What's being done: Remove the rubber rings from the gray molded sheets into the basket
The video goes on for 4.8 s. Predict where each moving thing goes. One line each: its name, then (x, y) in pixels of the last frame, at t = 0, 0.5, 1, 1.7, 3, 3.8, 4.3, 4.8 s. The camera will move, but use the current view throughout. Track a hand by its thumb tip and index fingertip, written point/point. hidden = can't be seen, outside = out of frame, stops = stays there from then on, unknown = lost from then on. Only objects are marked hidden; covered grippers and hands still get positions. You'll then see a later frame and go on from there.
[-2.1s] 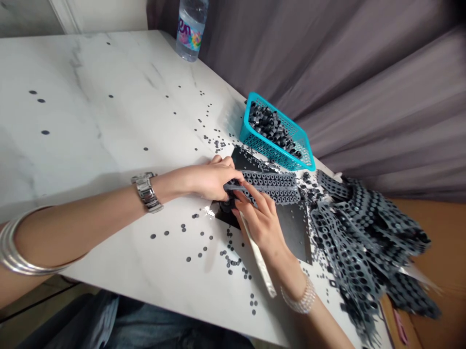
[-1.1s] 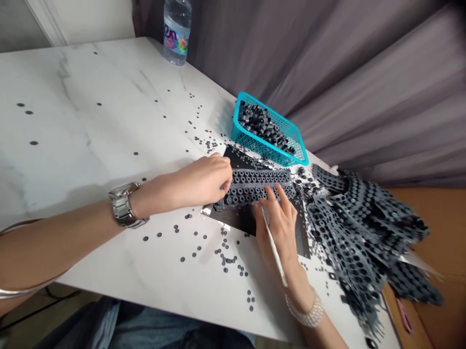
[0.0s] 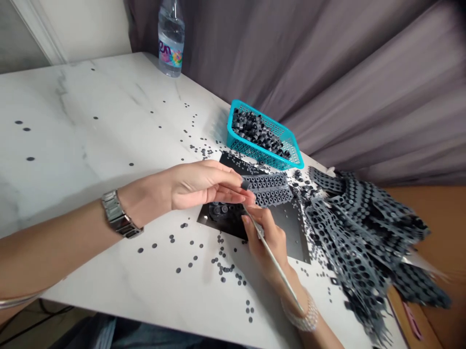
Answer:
long white-handled blade tool: (273, 259) (269, 258) (270, 261) (275, 262) (271, 248) (279, 250) (307, 208) (327, 235)
small black rubber ring: (245, 184) (245, 181) (246, 181) (248, 180) (243, 189) (249, 193) hidden hidden
left hand: (248, 183)/(246, 188) (241, 181)/(248, 171) (241, 171)/(241, 170) (245, 176)/(242, 173) (238, 167)/(254, 180) (245, 164)/(255, 181) (242, 169)/(248, 170) (218, 188)/(231, 181)
right hand: (245, 218)/(243, 210) (243, 219)/(240, 213) (244, 219)/(241, 213) (248, 219)/(247, 212) (259, 203)/(256, 198) (251, 198)/(250, 199) (304, 187)/(306, 190) (298, 196)/(290, 188)

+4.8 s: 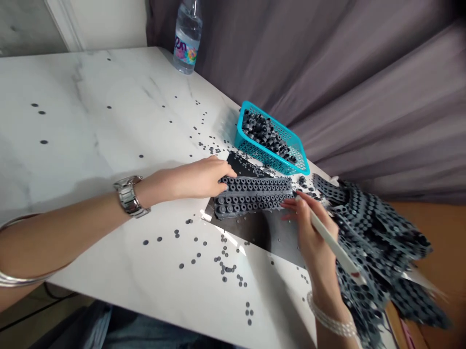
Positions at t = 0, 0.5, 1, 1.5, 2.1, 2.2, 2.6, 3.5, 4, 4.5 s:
long white-handled blade tool: (331, 242) (261, 285) (248, 282) (244, 278) (255, 288) (255, 287) (241, 275) (251, 282) (272, 249) (252, 283)
left hand: (224, 186)/(238, 180) (223, 210)/(246, 199) (218, 210)/(244, 197) (218, 211)/(243, 197) (219, 212)/(241, 198) (219, 213)/(242, 198) (219, 213)/(242, 198) (220, 215)/(242, 200) stops
right hand: (304, 201)/(296, 192) (238, 233)/(228, 219) (234, 231)/(226, 221) (237, 229)/(226, 218) (232, 233)/(229, 223) (232, 233)/(229, 224) (235, 226)/(227, 217) (233, 231)/(227, 223) (264, 216)/(259, 207) (232, 231)/(227, 224)

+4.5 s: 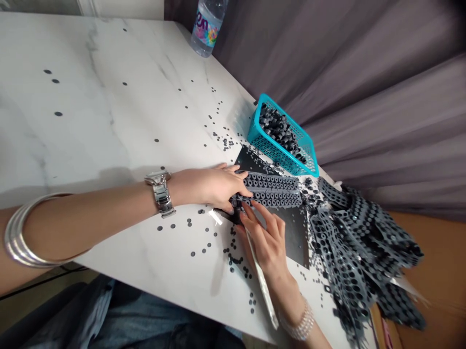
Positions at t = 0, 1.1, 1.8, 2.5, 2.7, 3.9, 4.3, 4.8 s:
long white-handled blade tool: (261, 276) (245, 264) (270, 275) (270, 267) (270, 267) (259, 265) (249, 259) (272, 269)
left hand: (231, 210)/(253, 193) (231, 209)/(252, 193) (229, 208)/(253, 193) (226, 206)/(253, 193) (225, 197)/(258, 182) (226, 199)/(250, 172) stops
right hand: (242, 225)/(238, 217) (253, 216)/(247, 205) (247, 224)/(242, 217) (255, 217)/(251, 208) (248, 216)/(244, 208) (237, 217)/(232, 207) (236, 213)/(230, 204) (250, 218)/(245, 211)

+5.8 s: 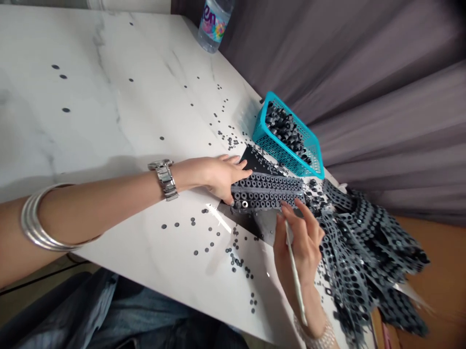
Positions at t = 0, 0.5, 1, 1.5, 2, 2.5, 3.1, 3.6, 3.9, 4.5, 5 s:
gray molded rubber sheet with rows of rings: (267, 191) (269, 191) (268, 193) (266, 193) (260, 186) (244, 173) (236, 172) (244, 175) (251, 176) (263, 183) (300, 190)
long white-handled blade tool: (294, 269) (259, 280) (278, 248) (334, 249) (359, 266) (356, 238) (320, 208) (321, 209) (318, 205) (325, 210) (322, 209)
left hand: (232, 202)/(253, 170) (234, 211)/(254, 171) (236, 213)/(254, 171) (234, 206)/(251, 166) (246, 182)/(245, 173) (251, 148)/(252, 143) (278, 198)/(280, 201) (282, 199)/(280, 203) (285, 197)/(281, 201) (284, 200)/(283, 208) (313, 184)/(308, 180)
right hand: (277, 219)/(276, 211) (242, 228)/(236, 219) (273, 206)/(268, 192) (327, 229)/(323, 230) (347, 242)/(332, 245) (342, 216)/(323, 215) (302, 199)/(292, 205) (302, 200)/(294, 210) (300, 200)/(295, 210) (305, 201)/(296, 212) (304, 199)/(295, 208)

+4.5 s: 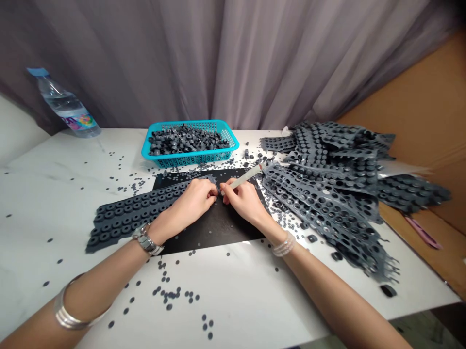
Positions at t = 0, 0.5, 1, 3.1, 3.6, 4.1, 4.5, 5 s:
gray molded rubber sheet with rows of rings: (148, 210) (135, 208) stops
long white-handled blade tool: (244, 177) (244, 177) (264, 175) (406, 218) (425, 186) (284, 185) (310, 198) (318, 202)
pink-handled thread snips: (422, 233) (422, 233) (422, 233) hidden (371, 178) (248, 178) (248, 190) (251, 190)
small black rubber ring: hidden (200, 169) (213, 178) (213, 173) (223, 178) (224, 176) (231, 182) (234, 184)
left hand: (213, 195)/(219, 202) (204, 171)/(202, 170) (208, 179)/(209, 176) (208, 175)/(211, 172) (220, 178)/(224, 174) (219, 177)/(226, 171) (224, 183)/(231, 173) (225, 184)/(233, 173)
right hand: (223, 184)/(225, 198) (224, 182)/(225, 194) (237, 174)/(234, 184) (417, 223)/(421, 229) (371, 188)/(354, 183) (253, 182)/(244, 186) (247, 194)/(241, 181) (250, 196)/(245, 182)

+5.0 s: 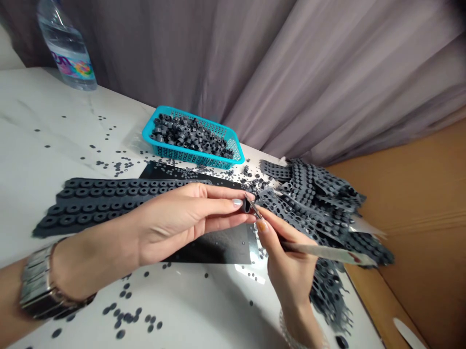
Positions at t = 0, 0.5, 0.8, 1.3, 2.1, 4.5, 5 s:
small black rubber ring: (247, 206) (248, 205) (248, 206) (247, 206) (247, 208) (223, 179) hidden
left hand: (238, 204)/(248, 194) (240, 201)/(249, 194) (240, 203)/(249, 194) (240, 202)/(249, 194) (242, 203)/(250, 200) (218, 179)/(228, 176) (271, 190)/(267, 182)

